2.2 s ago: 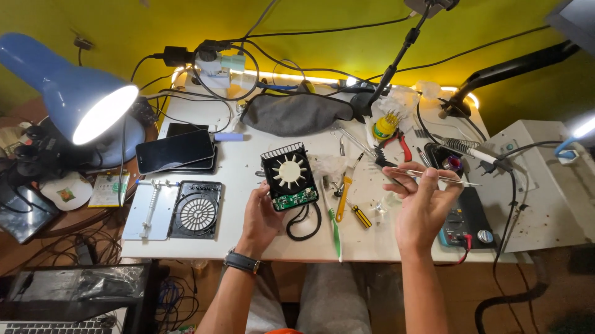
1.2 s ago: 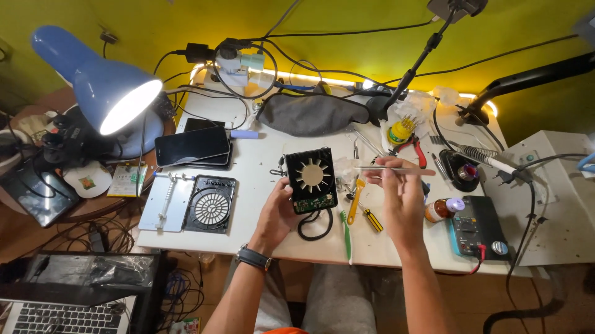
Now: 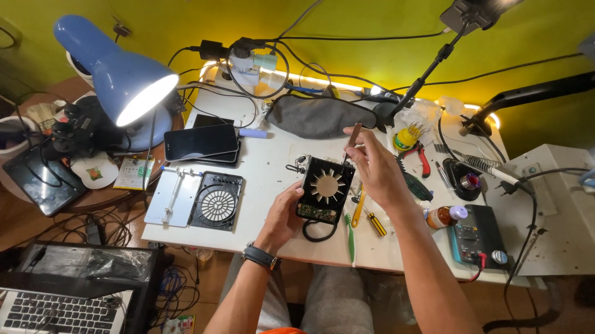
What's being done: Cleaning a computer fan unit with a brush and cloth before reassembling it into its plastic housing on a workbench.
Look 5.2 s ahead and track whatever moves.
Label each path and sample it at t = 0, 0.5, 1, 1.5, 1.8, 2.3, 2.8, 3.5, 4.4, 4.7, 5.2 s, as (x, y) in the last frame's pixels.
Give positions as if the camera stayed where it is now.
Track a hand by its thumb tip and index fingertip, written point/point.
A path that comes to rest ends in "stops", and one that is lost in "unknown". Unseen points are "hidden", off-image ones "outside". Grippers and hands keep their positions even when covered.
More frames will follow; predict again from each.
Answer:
metal tweezers: (352, 141) (351, 146) (357, 144) (417, 147) (450, 167) (501, 199) (379, 222) (375, 178) (356, 173) (357, 174) (368, 175)
right hand: (350, 149)/(348, 132) (348, 155)/(347, 144) (351, 150)/(352, 140) (398, 147)/(420, 137) (425, 165)/(431, 160) (459, 183)/(463, 183) (364, 212)/(362, 204) (362, 179)/(370, 173) (352, 177)/(351, 169) (351, 179)/(352, 173) (358, 177)/(359, 169)

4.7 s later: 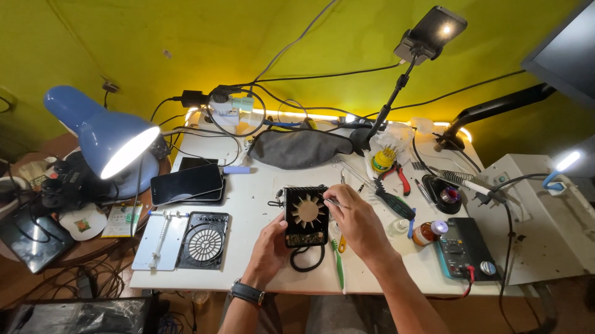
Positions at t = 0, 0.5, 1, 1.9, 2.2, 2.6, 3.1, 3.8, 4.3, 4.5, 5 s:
black fan unit: (307, 215) (306, 214) (306, 213) (307, 214) (302, 215) (303, 212) (313, 213) (317, 215) (304, 207) (303, 211) (287, 209)
metal tweezers: (333, 200) (343, 200) (379, 215) (386, 219) (364, 215) (345, 236) (341, 243) (339, 246) (350, 245) (364, 256) (377, 278)
left hand: (288, 222)/(302, 207) (287, 221)/(299, 208) (285, 220)/(298, 206) (288, 219)/(300, 209) (282, 219)/(295, 212) (284, 219)/(297, 206) (295, 229)/(300, 210) (298, 239)/(299, 216) (286, 220)/(290, 203) (283, 215)/(292, 213) (281, 217)/(303, 215)
right hand: (328, 205)/(328, 200) (333, 203)/(333, 195) (363, 219)/(366, 215) (361, 227)/(361, 225) (347, 226)/(345, 217) (336, 233)/(336, 223) (336, 237)/(338, 221) (333, 237)/(339, 223) (339, 231)/(351, 233) (360, 239)/(365, 224) (373, 253)/(354, 245)

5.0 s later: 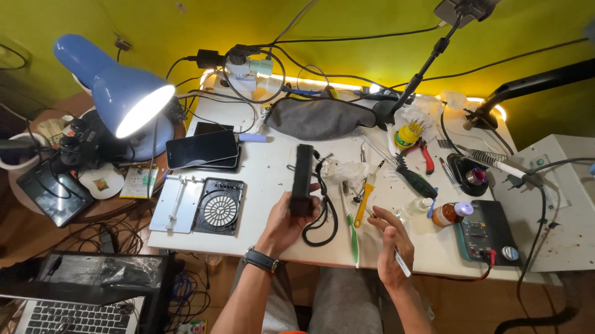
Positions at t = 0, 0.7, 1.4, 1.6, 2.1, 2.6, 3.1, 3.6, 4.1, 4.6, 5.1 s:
metal tweezers: (398, 257) (372, 206) (379, 204) stops
small clear spray bottle: (416, 207) (416, 207) (419, 210) (425, 209) (364, 240) (346, 204) (341, 198) (343, 186) (341, 189) (332, 197) (334, 210)
left hand: (296, 188)/(318, 187) (301, 194)/(306, 188) (292, 183)/(288, 173) (292, 186)/(288, 172) (298, 190)/(302, 184) (298, 184)/(301, 170) (298, 188)/(301, 173) (303, 190)/(311, 179) (305, 192)/(317, 196) stops
right hand: (392, 231)/(370, 221) (376, 223)/(378, 211) (403, 207)/(447, 197) (410, 207)/(443, 197) (374, 222)/(364, 202) (344, 203)/(340, 188) (337, 194)/(335, 181) (347, 182)/(340, 171) (341, 187)/(334, 176) (327, 193)/(322, 182) (332, 212)/(329, 196)

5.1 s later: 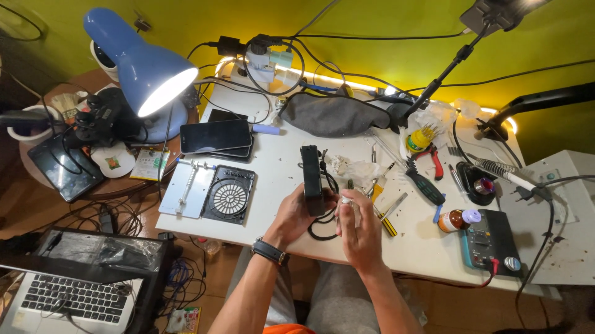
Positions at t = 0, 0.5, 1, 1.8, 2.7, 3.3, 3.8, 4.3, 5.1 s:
black fan unit: (312, 179) (299, 182) (302, 184) (314, 191) (313, 194) (318, 200) (314, 191) (313, 195) (317, 187)
small clear spray bottle: (347, 208) (331, 225) (329, 226) (356, 193) (367, 204) (366, 200) (364, 203) (364, 205) (432, 198)
left hand: (310, 183)/(328, 188) (306, 182)/(316, 183) (305, 186)/(321, 183) (334, 187)/(336, 189) (317, 191)/(329, 195) (297, 177)/(315, 181) (291, 166)/(321, 170) (294, 171)/(318, 176) (289, 172)/(315, 174)
right hand: (347, 209)/(344, 193) (332, 222)/(328, 211) (329, 225)/(326, 213) (336, 195)/(354, 176) (359, 198)/(363, 186) (355, 195)/(362, 182) (360, 201)/(361, 187) (357, 204)/(358, 190) (418, 189)/(452, 181)

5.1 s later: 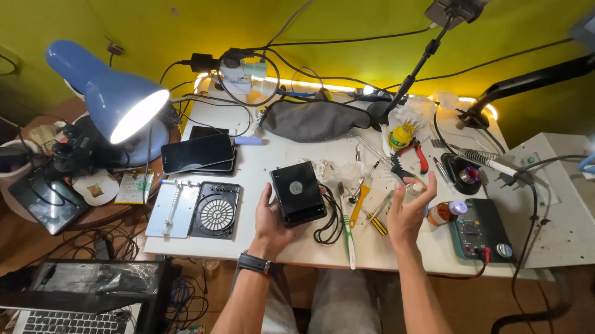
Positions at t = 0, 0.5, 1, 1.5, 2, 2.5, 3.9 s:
black fan unit: (298, 193) (302, 193) (295, 198) (303, 193) (305, 186) (313, 187) (305, 175)
gray and yellow cloth: (313, 121) (313, 121) (321, 105) (323, 195) (324, 197) (331, 202) (319, 202)
left hand: (268, 181)/(295, 180) (276, 179)/(303, 178) (273, 179)/(305, 181) (289, 165)/(290, 164) (304, 174)/(304, 161) (329, 184)/(302, 150) (298, 167)/(290, 156)
right hand: (399, 185)/(431, 173) (338, 123)/(349, 102) (347, 106)/(362, 101) (314, 191)/(319, 179) (310, 199)/(305, 184) (338, 164)/(335, 161) (319, 200)/(322, 176)

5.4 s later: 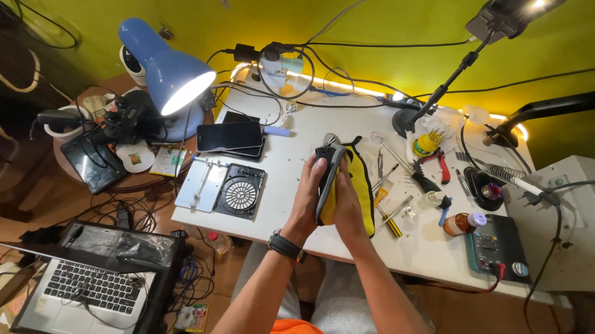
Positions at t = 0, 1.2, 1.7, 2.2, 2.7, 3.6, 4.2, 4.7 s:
black fan unit: (324, 167) (317, 173) (318, 183) (324, 178) (316, 182) (314, 164) (318, 183) (306, 177)
gray and yellow cloth: (346, 187) (344, 194) (346, 190) (346, 189) (344, 193) (329, 196) (358, 182) (340, 203)
left hand: (327, 159)/(325, 156) (321, 161)/(312, 164) (303, 168)/(305, 163) (326, 178)/(326, 159) (300, 154)/(319, 154) (295, 152)/(321, 164) (293, 165)/(322, 163) (279, 163)/(319, 163)
right hand: (346, 171)/(342, 149) (345, 188)/(353, 168) (365, 192)/(357, 178) (348, 168)/(348, 160) (356, 197)/(354, 182) (319, 201)/(313, 176) (368, 166)/(377, 157) (336, 199)/(338, 180)

